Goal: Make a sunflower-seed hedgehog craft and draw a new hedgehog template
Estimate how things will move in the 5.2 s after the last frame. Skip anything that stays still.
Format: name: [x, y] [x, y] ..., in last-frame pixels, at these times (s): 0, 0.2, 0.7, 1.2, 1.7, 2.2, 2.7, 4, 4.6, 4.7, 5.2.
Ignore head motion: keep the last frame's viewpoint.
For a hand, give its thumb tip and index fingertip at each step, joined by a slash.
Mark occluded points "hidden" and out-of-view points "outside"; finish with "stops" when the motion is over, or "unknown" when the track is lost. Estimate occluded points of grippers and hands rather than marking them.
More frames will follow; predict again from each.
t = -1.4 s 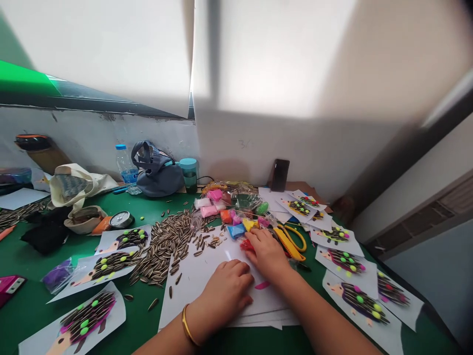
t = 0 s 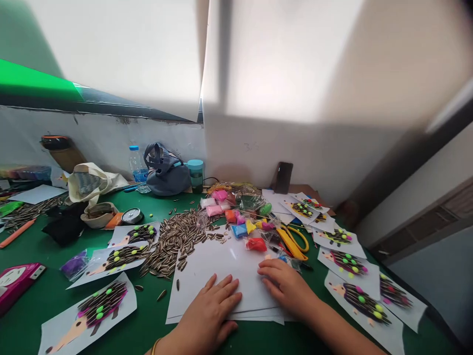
white paper sheet: [236, 273] [236, 273] [236, 273] [238, 277] [237, 266] [240, 248] [253, 282] [232, 308] [206, 262] [210, 254] [255, 247]
left hand: [230, 326]/[246, 298] [227, 325]/[243, 296] [204, 280]/[209, 257] [232, 268]/[242, 255] [223, 249]/[231, 246] [203, 221]/[200, 232] [192, 240]/[196, 241] [198, 271]/[204, 269] [174, 232]/[175, 230] [177, 229]/[178, 226] [189, 224]/[196, 222]
right hand: [267, 279]/[257, 275] [270, 281]/[260, 277] [258, 308]/[248, 296] [262, 296]/[258, 303] [271, 293]/[262, 295] [285, 255]/[277, 257] [279, 318]/[265, 317] [251, 260]/[242, 246] [266, 236]/[258, 226] [269, 231]/[259, 223] [276, 232]/[273, 230]

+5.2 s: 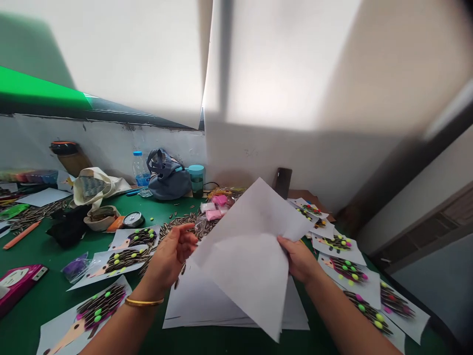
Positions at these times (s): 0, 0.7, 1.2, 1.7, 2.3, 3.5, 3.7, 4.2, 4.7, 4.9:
white paper sheet: [251, 251] [239, 229] [238, 231] [246, 272] [244, 276] [243, 276] [241, 259] [240, 260] [241, 259] [245, 255]
left hand: [188, 229]/[195, 226] [207, 230]/[210, 230] [212, 232]/[207, 231] [223, 247]/[217, 234] [219, 241]/[214, 246] [214, 236]/[214, 237] [222, 243]/[225, 236] [231, 252]/[233, 243] [230, 251]/[232, 244] [226, 247]/[225, 251]
right hand: [274, 237]/[271, 235] [267, 259]/[264, 232] [272, 243]/[268, 244] [256, 254]/[255, 256] [253, 257]/[254, 261] [253, 255]/[256, 258] [255, 246]/[254, 249] [254, 246]/[254, 250] [255, 246]/[253, 249] [259, 244]/[257, 246]

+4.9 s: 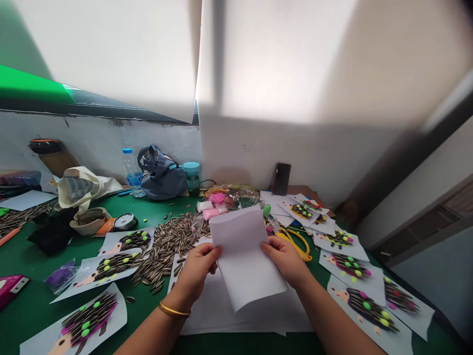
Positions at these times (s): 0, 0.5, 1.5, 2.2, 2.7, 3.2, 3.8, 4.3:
white paper sheet: [245, 256] [242, 266] [246, 258] [249, 242] [252, 239] [235, 254] [234, 312] [245, 276]
left hand: [224, 248]/[223, 253] [215, 243]/[218, 253] [226, 251]/[230, 248] [229, 251]/[225, 263] [230, 255]/[227, 262] [215, 243]/[218, 243] [230, 271]/[232, 285] [207, 255]/[214, 257]
right hand: [260, 244]/[257, 246] [256, 250]/[251, 251] [262, 246]/[257, 246] [266, 240]/[261, 238] [269, 238]/[265, 238] [267, 243]/[262, 240] [241, 262]/[243, 274] [270, 255]/[264, 262]

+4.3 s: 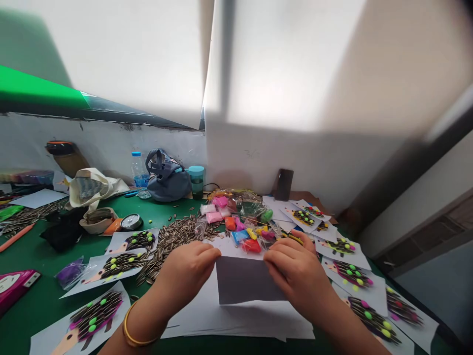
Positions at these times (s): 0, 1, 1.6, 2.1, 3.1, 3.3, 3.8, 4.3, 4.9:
white paper sheet: [248, 279] [240, 266] [239, 270] [238, 253] [202, 228] [204, 230] stops
yellow utility knife: [297, 255] [297, 255] [297, 255] [297, 255] [286, 242] [286, 243] [301, 243] [274, 241] [268, 252]
left hand: [211, 257]/[218, 259] [213, 249]/[216, 259] [205, 245]/[212, 248] [228, 253]/[230, 245] [204, 237]/[207, 237] [206, 238]/[210, 238] [205, 238]/[207, 233] [203, 237]/[205, 232] [203, 237]/[204, 231]
right hand: [272, 259]/[266, 266] [289, 252]/[287, 258] [276, 267]/[265, 267] [268, 251]/[259, 250] [289, 255]/[288, 248] [292, 250]/[290, 243] [304, 249]/[299, 237] [269, 247]/[269, 233] [268, 250]/[263, 262]

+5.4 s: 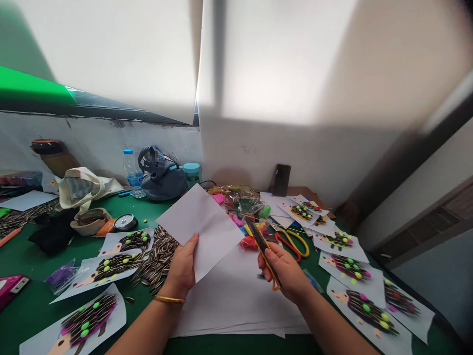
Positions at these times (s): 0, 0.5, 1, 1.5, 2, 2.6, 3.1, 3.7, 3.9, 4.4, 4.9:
white paper sheet: [201, 229] [193, 226] [188, 222] [188, 222] [196, 224] [199, 225] [201, 225] stops
left hand: [198, 235]/[201, 230] [192, 233]/[195, 229] [186, 229]/[186, 225] [185, 229]/[182, 223] [191, 231]/[188, 224] [192, 231]/[189, 222] [194, 231]/[192, 223] stops
right hand: [265, 248]/[262, 259] [263, 255]/[259, 244] [262, 258]/[256, 243] [261, 258]/[256, 243] [262, 256]/[259, 241] stops

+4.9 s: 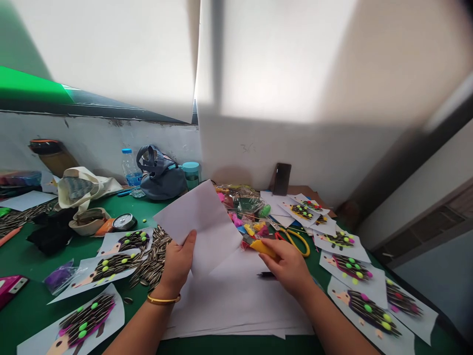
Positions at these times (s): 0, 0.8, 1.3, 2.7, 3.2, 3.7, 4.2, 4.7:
white paper sheet: [201, 227] [210, 233] [212, 234] [219, 239] [221, 243] [224, 245] [225, 245] [230, 247]
yellow utility knife: [262, 248] [261, 247] [262, 245] [263, 243] [264, 242] [265, 241] stops
left hand: [194, 231]/[193, 222] [201, 234]/[199, 225] [202, 235]/[199, 225] [211, 238]/[208, 230] [214, 240]/[213, 234] [218, 242]/[217, 237] [219, 243]/[218, 238] [221, 245]/[224, 242]
right hand: [262, 253]/[259, 240] [262, 253]/[259, 240] [264, 250]/[262, 237] [265, 248]/[263, 236] [265, 248]/[263, 234] [266, 246]/[264, 234] stops

